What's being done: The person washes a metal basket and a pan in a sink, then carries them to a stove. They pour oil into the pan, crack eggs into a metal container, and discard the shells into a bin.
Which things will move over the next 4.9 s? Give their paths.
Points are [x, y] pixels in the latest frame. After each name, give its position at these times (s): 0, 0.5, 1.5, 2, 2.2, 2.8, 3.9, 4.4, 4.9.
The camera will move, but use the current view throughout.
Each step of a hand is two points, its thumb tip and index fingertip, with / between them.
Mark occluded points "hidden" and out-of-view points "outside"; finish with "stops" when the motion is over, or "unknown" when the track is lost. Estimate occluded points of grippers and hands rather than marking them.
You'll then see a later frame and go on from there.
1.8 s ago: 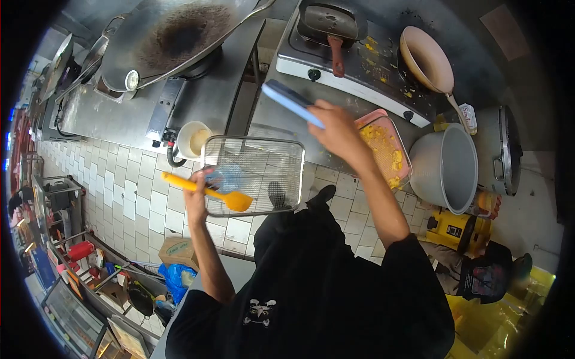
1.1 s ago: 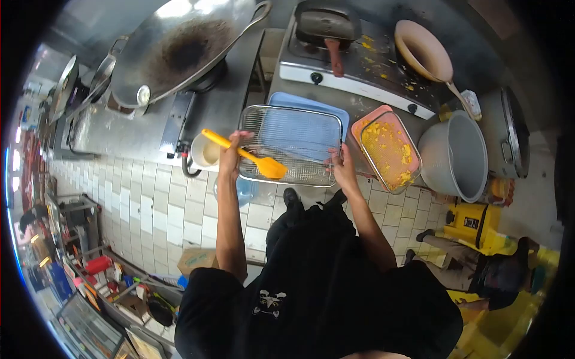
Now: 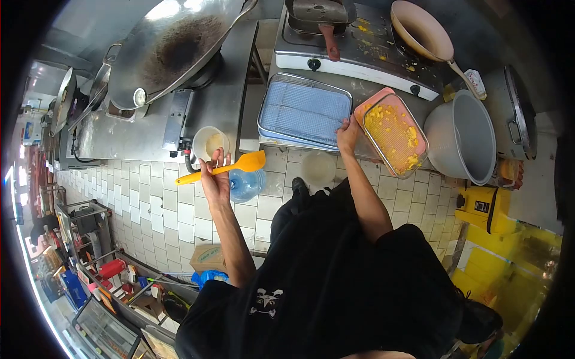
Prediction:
yellow spatula: [222, 170] [227, 169] [234, 165] [242, 160] [263, 163] [456, 238] [484, 192] [490, 181] [495, 194]
left hand: [198, 161]/[210, 171] [203, 159]/[216, 170] [213, 153]/[226, 162] [224, 146]/[240, 152] [261, 149]/[279, 146] [402, 230]/[415, 207] [468, 167]/[460, 160] [473, 183]/[466, 180] [478, 174]/[475, 174]
right hand: [345, 120]/[350, 114] [339, 118]/[342, 112] [323, 137]/[327, 122] [321, 133]/[326, 123] [317, 166]/[307, 179] [445, 235]/[440, 233] [487, 188]/[482, 187] [490, 181]/[490, 179] [494, 196]/[493, 193]

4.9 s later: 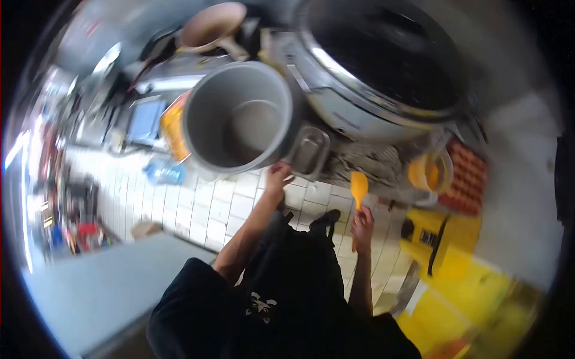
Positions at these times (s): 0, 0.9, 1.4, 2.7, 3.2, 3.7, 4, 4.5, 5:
yellow spatula: [358, 208] [147, 130] [148, 106] [230, 42] stops
small rectangular steel container: [307, 153] [194, 206] [152, 203] [144, 180] [150, 179] [144, 173] [137, 173] [142, 178] [141, 177]
cooking oil pouch: [271, 47] [271, 47] [271, 47] [271, 47] [261, 32] [226, 3] [206, 5] [205, 8] [199, 6]
left hand: [288, 167]/[286, 167] [186, 221]/[185, 221] [153, 218]/[155, 212] [146, 195]/[150, 190] [152, 195]/[155, 190] [146, 188]/[149, 183] [142, 189]/[143, 183] [147, 194]/[147, 189] [147, 192]/[148, 189]
right hand: [354, 212]/[356, 207] [145, 134]/[145, 129] [146, 111]/[147, 107] [245, 33]/[258, 31] [270, 24]/[278, 21] outside outside [203, 2]/outside [200, 2]/outside

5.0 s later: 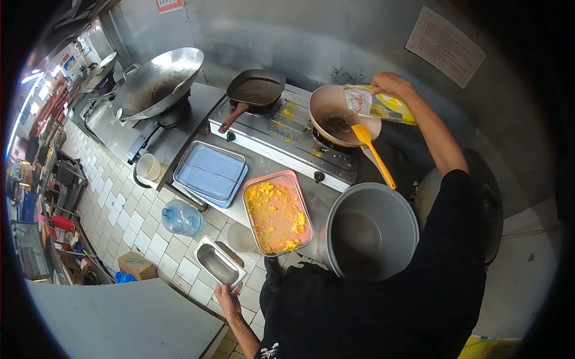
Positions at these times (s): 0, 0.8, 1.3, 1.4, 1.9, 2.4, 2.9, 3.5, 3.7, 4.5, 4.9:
yellow spatula: [375, 154] [375, 154] [375, 154] [375, 154] [375, 154] [375, 154] [375, 154] [372, 154] [355, 156] [311, 174] [312, 170]
small rectangular steel container: [219, 263] [224, 267] [227, 267] [227, 267] [232, 265] [231, 266] [226, 260] [221, 246] [219, 241] [205, 213] [204, 213]
cooking oil pouch: [379, 105] [385, 101] [387, 110] [388, 109] [400, 133] [401, 153] [395, 157] stops
pink frying pan: [343, 115] [343, 115] [343, 115] [343, 115] [343, 115] [343, 115] [343, 115] [344, 116] [340, 116] [332, 124] [333, 124]
left hand: [224, 282]/[226, 279] [229, 286]/[230, 280] [232, 287]/[233, 282] [233, 288]/[234, 282] [238, 286]/[241, 280] [238, 288]/[240, 282] [228, 279]/[230, 273] [219, 266]/[222, 259] [218, 260]/[220, 253] [205, 231]/[207, 226] [203, 231]/[206, 225]
right hand: [373, 95]/[378, 90] [381, 89]/[385, 84] [395, 101]/[400, 100] [400, 103]/[403, 104] [408, 130]/[409, 126] [398, 162]/[400, 166] [401, 163]/[403, 164] [364, 163]/[369, 165] [343, 160]/[346, 163] [301, 172]/[304, 176] [300, 167]/[303, 171]

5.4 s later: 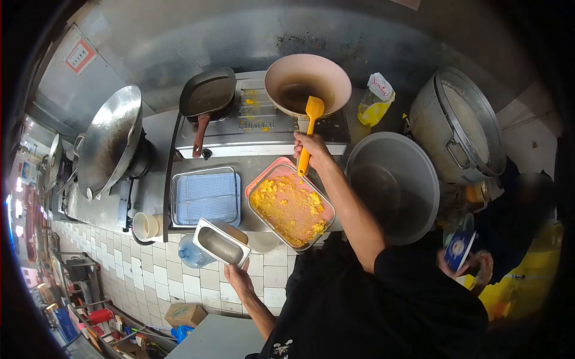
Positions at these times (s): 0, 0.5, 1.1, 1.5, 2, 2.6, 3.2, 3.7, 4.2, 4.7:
small rectangular steel container: [222, 243] [225, 250] [233, 248] [235, 259] [238, 264] [237, 271] [238, 261] [239, 262] [237, 260] [236, 257]
cooking oil pouch: [376, 101] [376, 101] [376, 101] [377, 99] [368, 69] [359, 68] [373, 66] [364, 72] [370, 66] [382, 80]
left hand: [231, 262]/[230, 254] [235, 268]/[233, 260] [241, 265]/[241, 257] [247, 277]/[244, 269] [249, 281]/[248, 274] [249, 285]/[247, 279] [251, 278]/[248, 272] [254, 279]/[250, 273] [250, 277]/[247, 270] [250, 275]/[246, 268]
right hand: [294, 133]/[297, 137] [302, 127]/[306, 133] [340, 112]/[363, 108] [384, 98]/[389, 100] [365, 47]/[366, 50] [357, 48]/[357, 50] [376, 49]/[372, 52] [350, 56]/[352, 55] [370, 47]/[370, 46] [393, 73]/[393, 75]

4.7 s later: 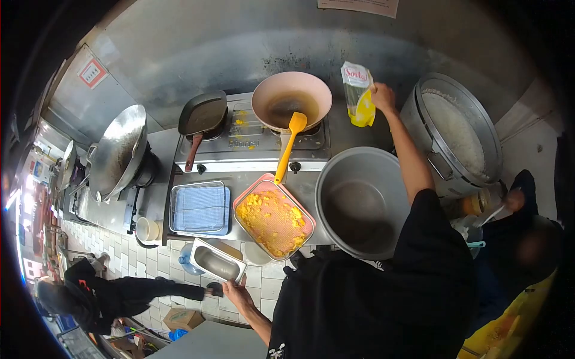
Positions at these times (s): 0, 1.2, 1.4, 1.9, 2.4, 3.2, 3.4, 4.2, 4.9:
small rectangular steel container: [217, 261] [212, 262] [215, 264] [212, 256] [215, 255] [262, 239] [342, 264] [450, 343] [493, 305]
cooking oil pouch: [359, 94] [355, 118] [355, 118] [355, 118] [355, 118] [355, 118] [355, 118] [355, 118] hidden
left hand: [228, 278]/[226, 272] [221, 279]/[219, 272] [223, 283]/[223, 276] [219, 275]/[220, 267] [221, 273]/[223, 266] [249, 262]/[250, 255] [325, 284]/[334, 267] [440, 346]/[442, 341] [489, 311]/[486, 310]
right hand: [370, 87]/[372, 88] [296, 176]/[289, 175] [302, 172]/[296, 170] [305, 170]/[300, 168] [308, 169]/[303, 167] [308, 283]/[314, 288] [352, 291]/[351, 294] [466, 332]/[464, 326] [451, 324]/[446, 324]

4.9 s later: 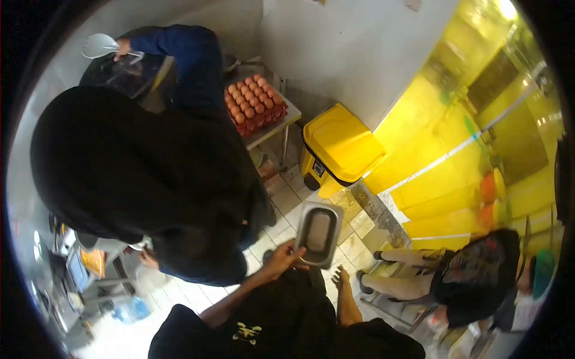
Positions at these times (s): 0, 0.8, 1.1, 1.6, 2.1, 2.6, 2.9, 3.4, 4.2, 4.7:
small rectangular steel container: [318, 234] [287, 176] [285, 171] [309, 165] [372, 188] [374, 211] [371, 213] [372, 221] [354, 146] [260, 153]
yellow pedal bin: [341, 149] [341, 149] [341, 149] [341, 149] [341, 149] [343, 153] [344, 150] [336, 158] [329, 154] [329, 154]
left hand: [305, 249]/[306, 248] [295, 191]/[292, 187] [291, 185]/[288, 181] [308, 176]/[307, 174] [313, 153]/[315, 156] [312, 146]/[317, 153] [321, 153]/[315, 156] [316, 170]/[311, 169] [295, 157]/[300, 161] [270, 163]/[263, 162]
right hand: [340, 264]/[336, 266] [264, 108]/[256, 102] [275, 109]/[273, 102] [325, 158]/[320, 161] [372, 187]/[368, 193] [375, 209]/[371, 215] [374, 209]/[370, 215] [375, 217]/[370, 225] [356, 142]/[354, 148] [258, 142]/[254, 148]

